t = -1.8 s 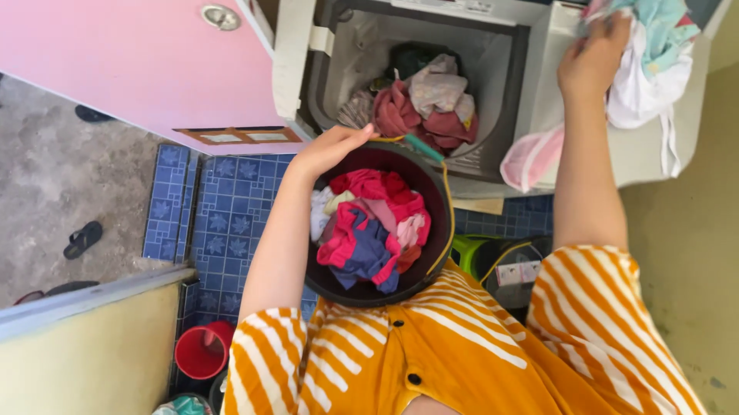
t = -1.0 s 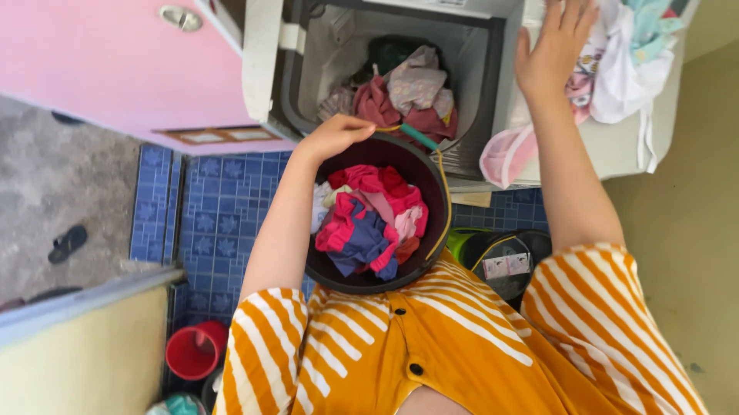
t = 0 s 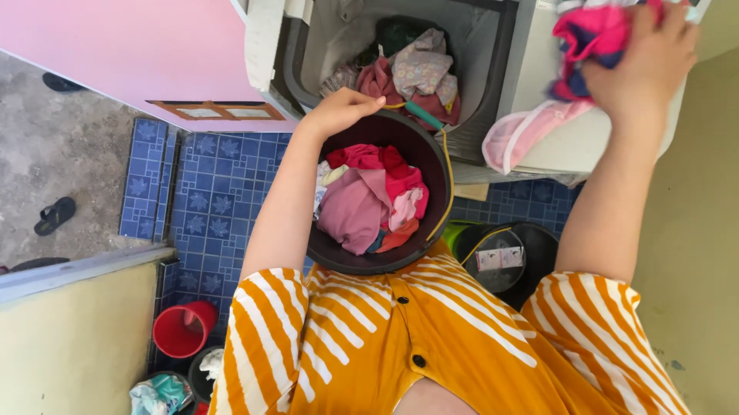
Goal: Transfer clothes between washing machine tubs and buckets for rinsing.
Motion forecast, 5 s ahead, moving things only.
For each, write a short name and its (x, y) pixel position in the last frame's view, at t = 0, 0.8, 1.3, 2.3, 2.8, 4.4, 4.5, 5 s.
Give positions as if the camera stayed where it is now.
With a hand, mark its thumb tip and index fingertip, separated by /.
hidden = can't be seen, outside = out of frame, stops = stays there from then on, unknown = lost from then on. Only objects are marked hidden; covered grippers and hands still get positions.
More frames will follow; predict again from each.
navy and hot pink garment: (591, 46) (513, 75) stops
mauve pink garment: (353, 207) (357, 215) (642, 25) (574, 64) stops
bunch of white, yellow and hot pink clothes: (372, 165) (372, 165) (372, 165) (355, 187) (413, 132) (612, 59) stops
orange and red clothes: (400, 235) (400, 235) (400, 235) (400, 235) (400, 235) (400, 235) (400, 235) (364, 204)
left hand: (383, 102)/(378, 105) (382, 98)/(374, 112) (382, 93)/(376, 105) (372, 87)/(374, 109) (375, 76)/(367, 106) (360, 73)/(366, 99) (362, 76)/(367, 99) (356, 82)/(361, 104)
right hand: (580, 67)/(612, 24) (374, 212)/(362, 205) (725, 18)/(711, 23) (344, 194)/(320, 184) (432, 112)/(429, 88) unknown

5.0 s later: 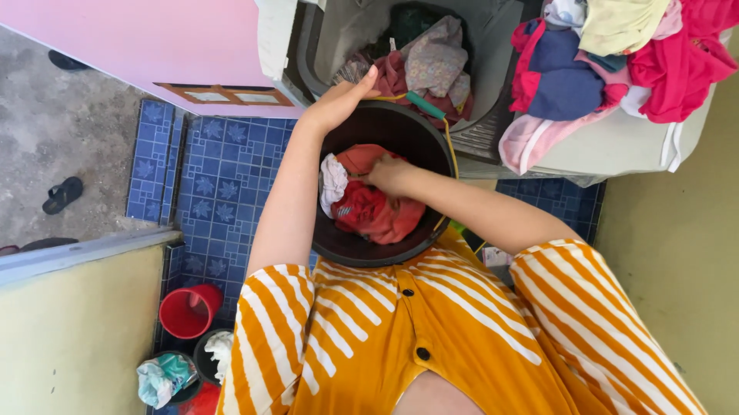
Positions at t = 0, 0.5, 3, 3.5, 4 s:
orange and red clothes: (376, 198) (454, 115) (386, 46) (386, 46) hidden
light blue polka dot garment: hidden (379, 201) hidden hidden (439, 57)
left hand: (374, 72)/(378, 95) (367, 63)/(375, 93) (369, 79)/(354, 104) (367, 78)/(350, 106) (360, 76)/(347, 102)
right hand: (400, 201)/(353, 180) (478, 73)/(449, 50) unknown

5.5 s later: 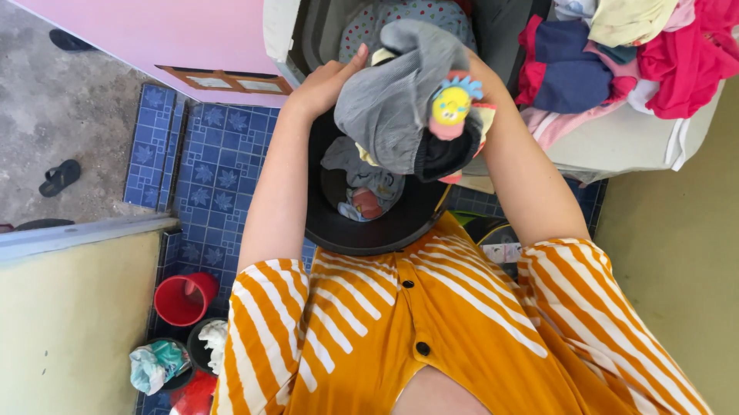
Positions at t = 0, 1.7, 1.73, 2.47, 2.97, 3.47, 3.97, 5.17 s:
small black bucket with yellow and teal handle: (375, 187) (376, 193) (376, 194) (372, 197) (360, 197) (355, 182) (357, 172) (341, 225)
navy and hot pink garment: (566, 67) (704, 93) (706, 110) (353, 241) (359, 227) stops
bunch of white, yellow and hot pink clothes: (658, 48) (652, 57) (652, 57) (369, 181) (339, 194) stops
bunch of gray, white and red clothes: (410, 101) (363, 196) (363, 196) hidden hidden hidden hidden hidden
white and teal clothes: (677, 143) (677, 143) (677, 143) (677, 143) (677, 143) (635, 64) outside hidden
light pink garment with white trim: (557, 121) (557, 121) (557, 121) (557, 121) (612, 79) (549, 39) (503, 9) (358, 213)
left hand: (364, 52)/(362, 86) (376, 76)/(370, 98) (377, 76)/(372, 100) (382, 76)/(382, 106) (357, 77)/(362, 108) (337, 59)/(342, 90) (338, 61)/(338, 84) (315, 158)/(303, 155)
right hand: (416, 101)/(405, 61) (628, 71)/(640, 44) (628, 71)/(640, 44) (348, 197)/(333, 168) (528, 92)/(570, 55) unknown

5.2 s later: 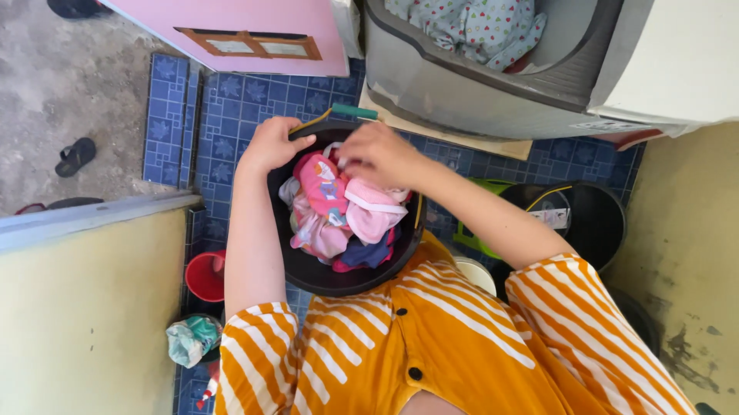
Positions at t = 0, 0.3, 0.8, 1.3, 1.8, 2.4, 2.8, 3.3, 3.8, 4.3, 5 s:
small black bucket with yellow and teal handle: (345, 207) (346, 214) (365, 200) (361, 212) (365, 206) (340, 209) stops
small pink sock: hidden (395, 150) (395, 150) (395, 150) (403, 156) (378, 151) hidden hidden hidden hidden hidden
left hand: (315, 139)/(303, 136) (313, 164)/(303, 162) (338, 181)/(331, 183) (327, 202)/(322, 198) (337, 190)/(320, 184) (357, 198)/(337, 182) (375, 225)/(368, 190) (432, 274)/(468, 258) (418, 399)/(449, 405) outside outside
right hand: (352, 155)/(345, 143) (408, 132)/(408, 120) (403, 176)/(404, 172) (416, 189)/(413, 188) (412, 171)/(411, 167) (381, 214)/(374, 203) (424, 219)/(429, 197) (458, 330)/(486, 323) outside outside outside

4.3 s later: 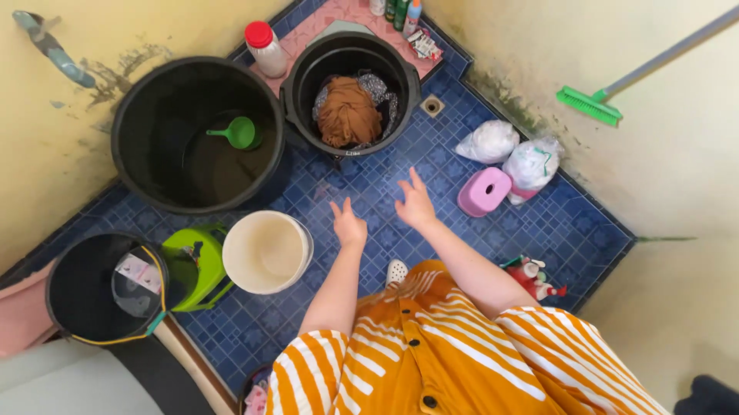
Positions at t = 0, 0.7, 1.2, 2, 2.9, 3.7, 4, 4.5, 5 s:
bundle of brown and patterned clothes: (350, 112) (350, 112) (350, 112) (388, 84) (327, 103) (186, 289) (115, 391) outside outside
left hand: (355, 218)/(346, 193) (338, 156)/(327, 139) (352, 141)/(317, 142) (376, 110)/(374, 114) (309, 79)/(312, 73) (132, 305)/(134, 285) outside/(65, 410) outside outside
right hand: (397, 201)/(398, 180) (389, 156)/(392, 139) (394, 130)/(412, 107) (419, 99)/(421, 112) (376, 101)/(352, 106) (212, 215)/(204, 240) (128, 307)/(128, 331) outside outside

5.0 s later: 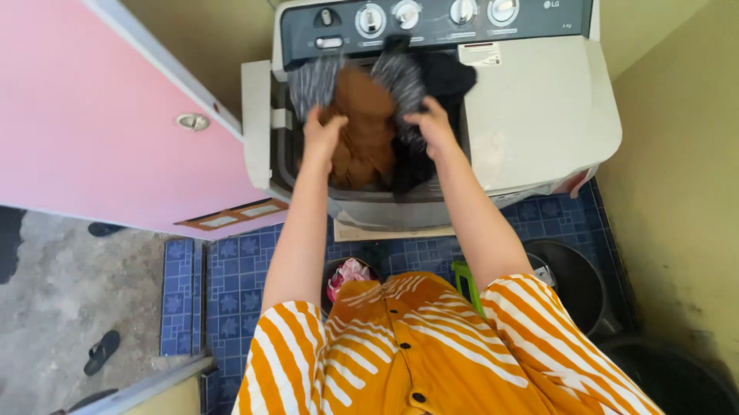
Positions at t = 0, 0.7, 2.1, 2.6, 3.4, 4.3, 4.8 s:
dark purple clothes: outside outside outside outside outside (504, 410) (481, 322)
left hand: (344, 116)/(324, 102) (461, 148)/(453, 138) outside outside outside outside/(531, 414) (489, 342)/(484, 329)
right hand: (407, 113)/(418, 91) (472, 158)/(472, 155) outside outside outside outside (493, 370)/(497, 355)

